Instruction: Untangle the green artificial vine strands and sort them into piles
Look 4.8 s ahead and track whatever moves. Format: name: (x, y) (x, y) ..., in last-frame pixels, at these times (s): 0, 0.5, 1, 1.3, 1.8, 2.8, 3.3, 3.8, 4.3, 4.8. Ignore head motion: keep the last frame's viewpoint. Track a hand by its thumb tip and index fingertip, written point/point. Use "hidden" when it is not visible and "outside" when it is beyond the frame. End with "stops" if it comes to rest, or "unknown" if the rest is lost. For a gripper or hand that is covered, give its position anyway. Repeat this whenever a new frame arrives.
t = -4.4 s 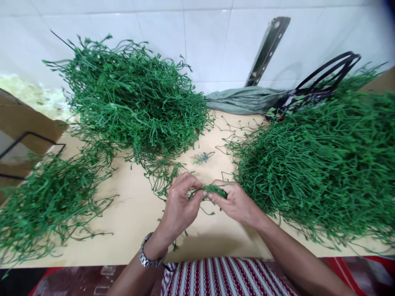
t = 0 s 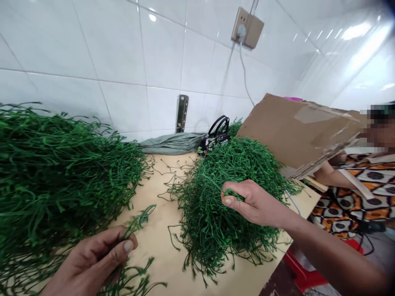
green artificial vine strand: hidden (125, 229) (135, 228) (148, 242) (121, 268) hidden hidden hidden hidden hidden
long green artificial vine strand: hidden hidden hidden hidden hidden hidden outside (124, 243) (121, 250) (131, 250)
small bunch of green sprigs: hidden hidden hidden hidden hidden (136, 277) (147, 279) (140, 280) (132, 284) (140, 287)
right hand: (221, 199)/(229, 206) (224, 181)/(222, 165) unknown

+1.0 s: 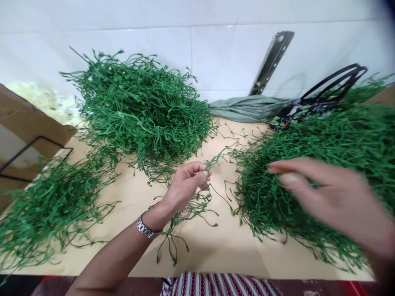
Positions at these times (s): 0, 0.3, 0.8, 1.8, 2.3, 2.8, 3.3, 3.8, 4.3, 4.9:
green artificial vine strand: (214, 160) (219, 175) (201, 181) hidden hidden hidden hidden hidden hidden hidden
long green artificial vine strand: hidden hidden hidden hidden (199, 198) (206, 167) (202, 170) (206, 175) (213, 185) (213, 183)
small bunch of green sprigs: hidden hidden hidden (204, 193) (214, 197) (214, 194) (208, 193) (209, 199) stops
left hand: (210, 174)/(209, 179) (216, 183)/(217, 187) (208, 181)/(205, 184) (195, 169)/(198, 161) (196, 201)/(202, 200) (188, 198)/(182, 197) (192, 194)/(189, 197) (197, 201)/(190, 200) (200, 206)/(194, 205) (197, 206)/(193, 207)

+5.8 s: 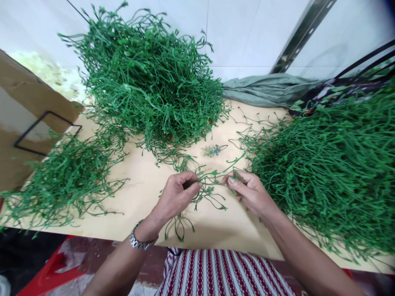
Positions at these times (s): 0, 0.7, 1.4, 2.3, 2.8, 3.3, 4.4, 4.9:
long green artificial vine strand: (221, 173) (222, 176) (228, 175) (227, 175) (226, 175) (229, 177) (229, 170) (223, 182)
small bunch of green sprigs: (236, 181) (230, 187) (228, 187) (228, 193) (229, 192) (227, 190) hidden hidden
left hand: (200, 184)/(197, 192) (208, 188)/(210, 195) (202, 188)/(205, 188) (202, 188)/(205, 192) (202, 187)/(207, 192) (206, 189)/(212, 194) (207, 190)/(208, 196) (212, 196)/(205, 203)
right hand: (227, 179)/(222, 185) (214, 185)/(219, 192) (215, 192)/(216, 187) (217, 190)/(221, 194) (215, 191)/(215, 185) (215, 190)/(213, 190) (217, 188)/(211, 189) (214, 195)/(222, 205)

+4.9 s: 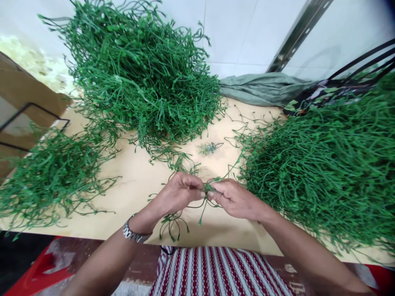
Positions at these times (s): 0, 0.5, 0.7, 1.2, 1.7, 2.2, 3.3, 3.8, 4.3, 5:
long green artificial vine strand: (217, 180) (238, 207) (251, 221) (238, 184) (232, 182) (224, 176) (213, 172) (222, 162) (220, 153) (235, 157)
small bunch of green sprigs: hidden hidden hidden hidden (222, 193) (223, 192) (240, 192) (341, 141) hidden hidden
left hand: (206, 194)/(199, 202) (202, 224)/(195, 227) (203, 230)/(192, 233) (205, 211)/(204, 214) (209, 202)/(208, 205) (208, 196)/(208, 199) (197, 186)/(194, 190) (210, 182)/(210, 180) (214, 178)/(212, 174) (213, 182)/(215, 185)
right hand: (208, 193)/(216, 203) (211, 222)/(220, 232) (216, 229)/(222, 243) (216, 216)/(220, 227) (213, 196)/(222, 204) (211, 202)/(220, 204) (234, 193)/(254, 199) (345, 154)/(333, 160) unknown

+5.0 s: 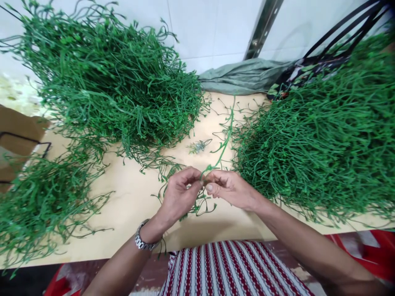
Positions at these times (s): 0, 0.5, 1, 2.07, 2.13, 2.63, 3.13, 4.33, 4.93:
long green artificial vine strand: (221, 155) (225, 157) (214, 158) (205, 151) (213, 153) (215, 157) (206, 126) (193, 144) (211, 147)
left hand: (203, 183)/(205, 186) (209, 186)/(208, 187) (210, 192)/(204, 192) (208, 185)/(203, 189) (210, 186)/(204, 188) (211, 185)/(201, 193) (216, 165)/(204, 174) (201, 166)/(202, 177) (206, 167)/(205, 179)
right hand: (204, 187)/(206, 189) (208, 185)/(205, 187) (208, 199)/(207, 204) (207, 195)/(209, 199) (208, 192)/(210, 197) (208, 192)/(213, 194) (233, 197)/(239, 197) (203, 187)/(199, 192) (205, 188)/(203, 194)

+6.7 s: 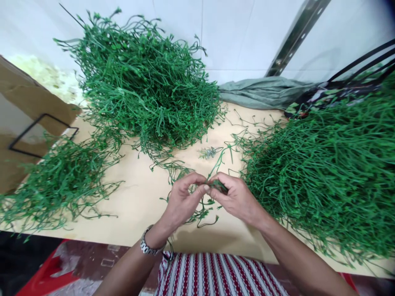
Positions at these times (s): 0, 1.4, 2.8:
short green artificial vine strand: (216, 167) (211, 166) (199, 157)
left hand: (207, 187)/(208, 188) (210, 182)/(207, 188) (206, 168)/(202, 173)
right hand: (207, 191)/(207, 189) (205, 186)/(205, 192) (207, 182)/(205, 181)

